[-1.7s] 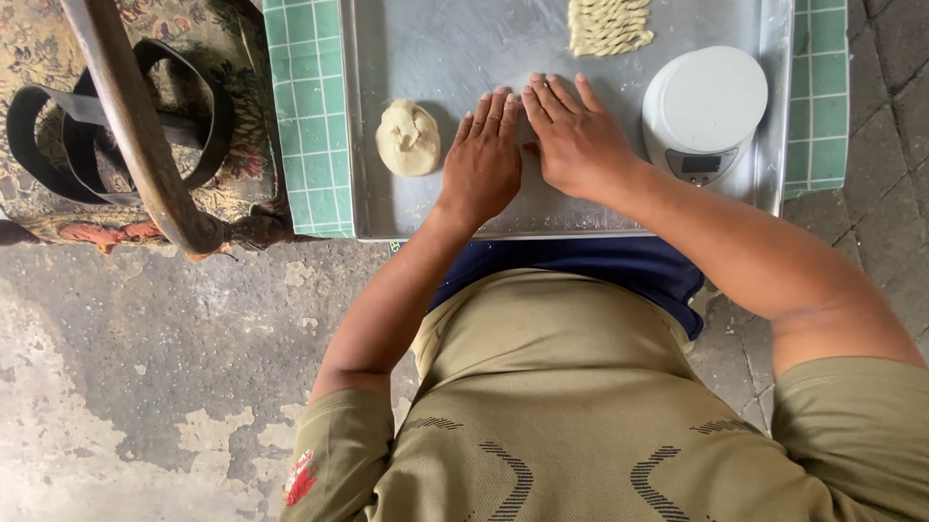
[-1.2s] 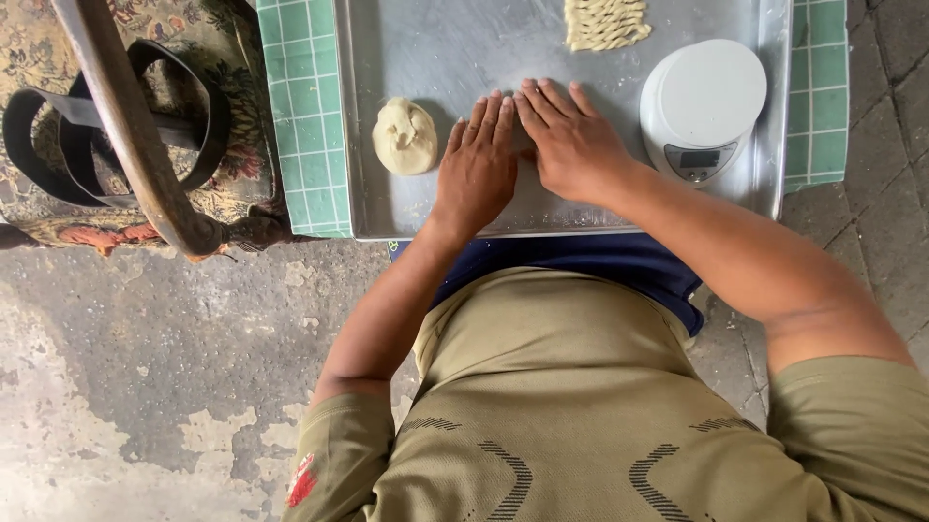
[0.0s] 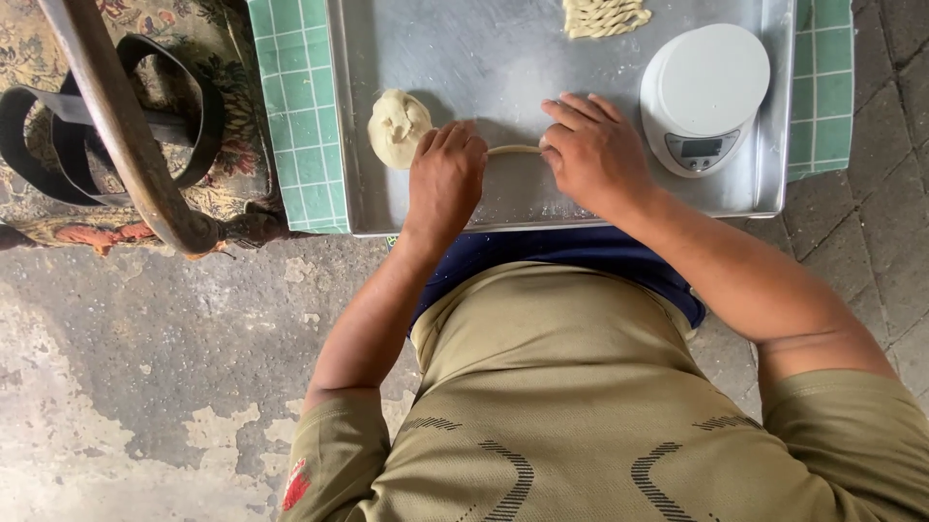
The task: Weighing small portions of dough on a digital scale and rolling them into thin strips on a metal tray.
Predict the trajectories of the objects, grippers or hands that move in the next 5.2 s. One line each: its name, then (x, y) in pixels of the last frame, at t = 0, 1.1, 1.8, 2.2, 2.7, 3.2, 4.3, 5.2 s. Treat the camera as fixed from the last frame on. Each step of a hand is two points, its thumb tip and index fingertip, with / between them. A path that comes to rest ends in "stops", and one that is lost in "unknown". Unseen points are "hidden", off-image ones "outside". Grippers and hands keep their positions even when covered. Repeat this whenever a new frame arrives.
thin dough strip: (514, 149) (513, 106) (521, 112) (525, 116) (530, 125) (532, 124) (535, 142) (526, 152)
left hand: (471, 151)/(474, 160) (493, 121)/(499, 80) (534, 158)/(516, 114) (529, 169)/(514, 118) (529, 186)/(512, 131) (531, 187)/(509, 127) (482, 165)/(482, 141) (530, 176)/(525, 138)
right hand: (548, 150)/(549, 150) (552, 113)/(522, 72) (536, 155)/(530, 104) (541, 161)/(537, 108) (549, 176)/(550, 122) (553, 170)/(554, 119) (593, 140)/(585, 120) (544, 159)/(541, 159)

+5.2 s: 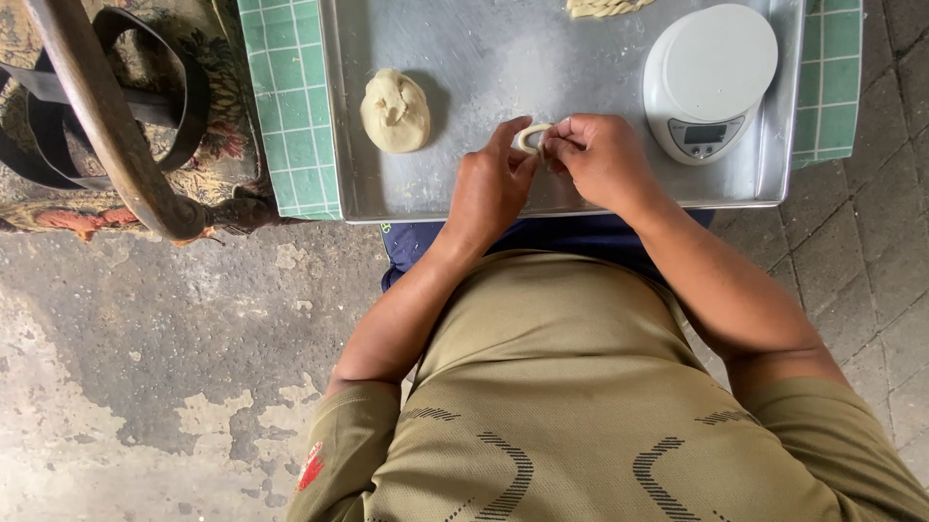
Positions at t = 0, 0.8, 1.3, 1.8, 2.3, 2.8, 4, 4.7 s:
thin dough strip: (528, 138) (548, 148) (544, 154) (533, 159) (540, 164) (537, 163) (537, 144) (538, 151)
left hand: (532, 163)/(528, 123) (537, 123)/(531, 139) (520, 162)/(523, 153) (518, 172)/(519, 144) (517, 177)/(514, 169) (521, 176)/(515, 172) (516, 153)/(513, 148) (517, 161)/(517, 151)
right hand: (547, 146)/(544, 146) (546, 167)/(558, 163) (551, 167)/(557, 153) (556, 155)/(555, 151) (556, 169)/(554, 158) (550, 159)/(556, 155) (556, 133)/(555, 139) (553, 139)/(561, 142)

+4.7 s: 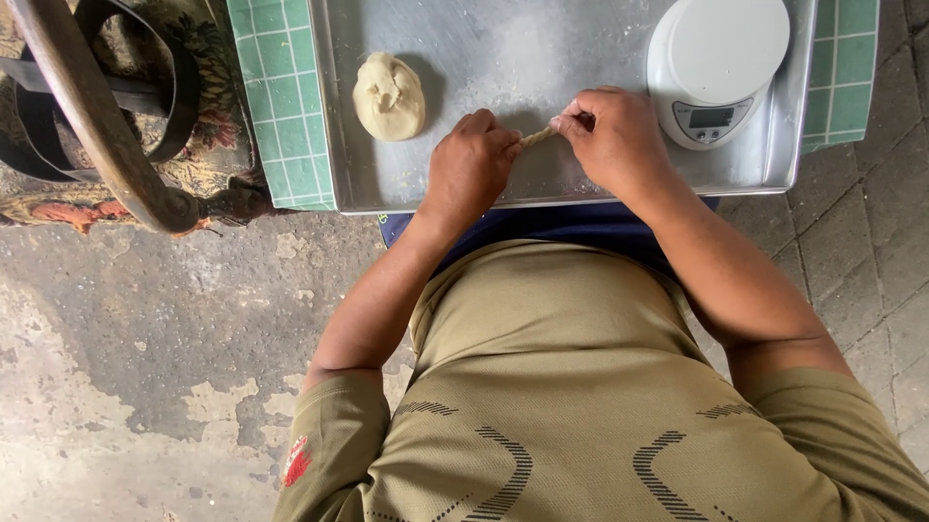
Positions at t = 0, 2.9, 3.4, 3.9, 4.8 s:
large dough lump: (389, 97) (389, 97) (389, 97) (389, 97) (407, 122)

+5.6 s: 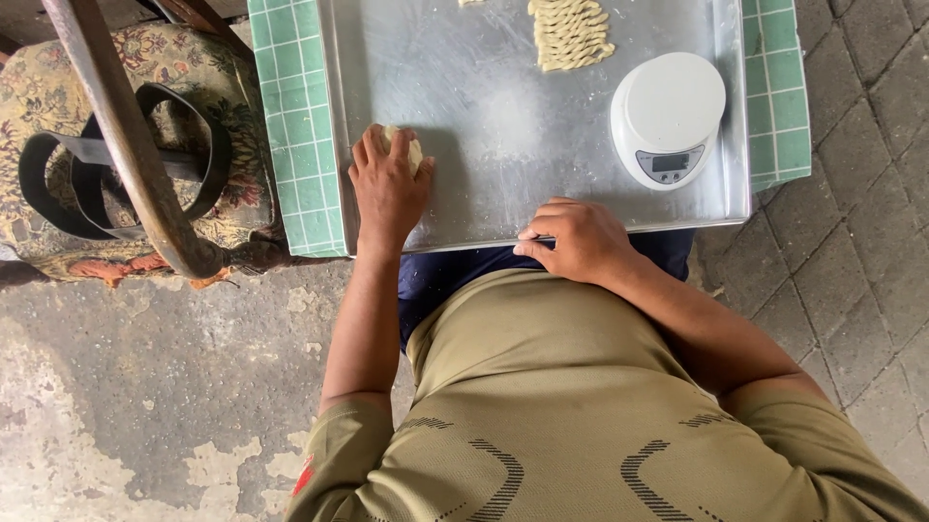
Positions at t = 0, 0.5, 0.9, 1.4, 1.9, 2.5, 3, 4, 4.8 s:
large dough lump: (401, 149) (400, 152) (396, 158) (399, 167) (402, 146) (408, 156) (406, 167) (457, 149) (402, 138)
left hand: (428, 159)/(412, 140) (412, 166)/(409, 148) (397, 165)/(402, 147) (399, 163)/(394, 140) (393, 131)/(390, 120) (420, 157)/(415, 137) (416, 133)/(409, 146) (465, 159)/(462, 142) (432, 123)/(405, 137)

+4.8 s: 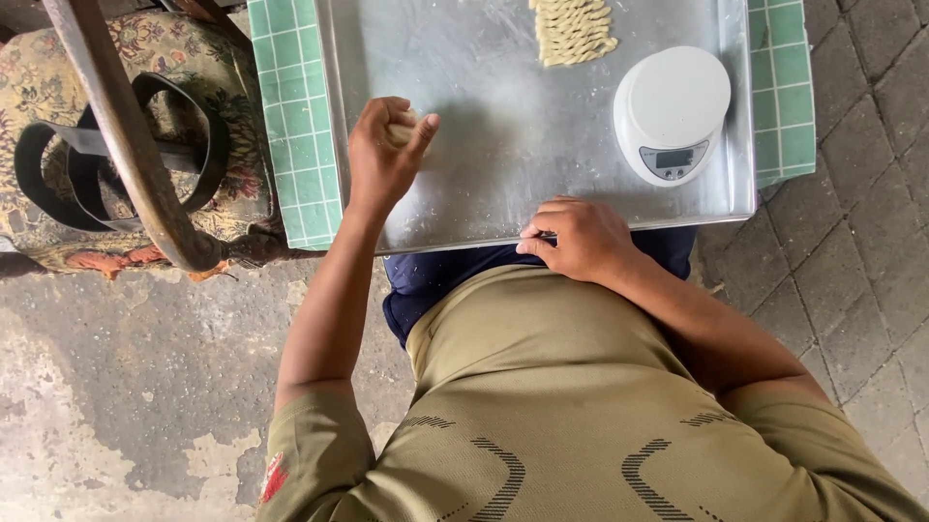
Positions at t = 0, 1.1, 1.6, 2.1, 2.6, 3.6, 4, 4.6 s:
large dough lump: (404, 132) (419, 136) (417, 159) (449, 171) (387, 136) (436, 174) (400, 148) (425, 179)
left hand: (435, 117)/(407, 131) (434, 97)/(414, 113) (411, 123)/(402, 94) (465, 178)/(459, 157) (388, 122)/(377, 107) (450, 166)/(441, 163) (373, 135)/(396, 129) (448, 176)/(438, 174)

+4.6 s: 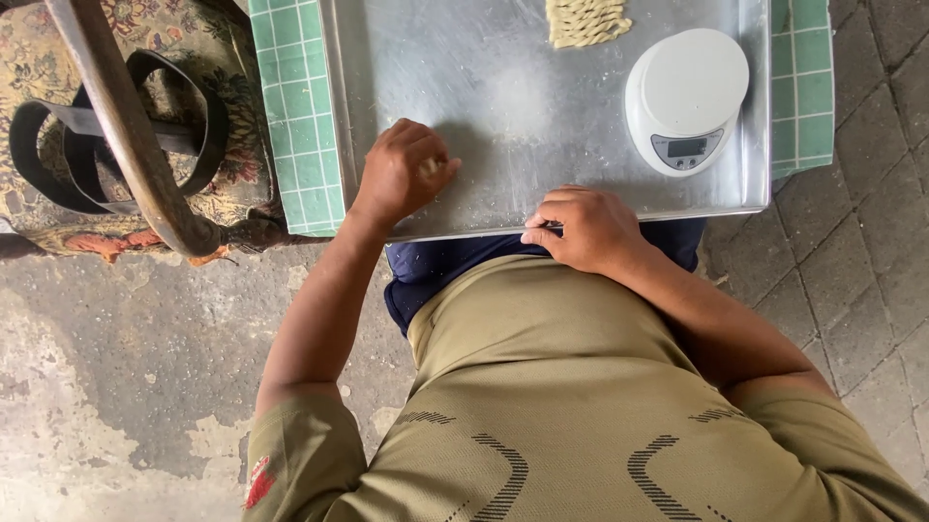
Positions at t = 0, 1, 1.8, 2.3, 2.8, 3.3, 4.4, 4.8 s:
small dough piece: hidden hidden hidden hidden hidden (511, 202) (533, 165) (530, 162)
left hand: (453, 162)/(444, 160) (451, 154)/(438, 122) (440, 142)/(438, 143) (424, 136)/(431, 98) (430, 129)/(433, 110) (450, 139)/(422, 151) (536, 175)/(531, 159) (531, 168)/(526, 150)
right hand: (525, 232)/(541, 231) (525, 232)/(542, 232) (481, 174)/(482, 151) (447, 161)/(443, 147) (443, 158)/(449, 162) (512, 193)/(510, 198) (547, 152)/(546, 154) (527, 173)/(532, 147)

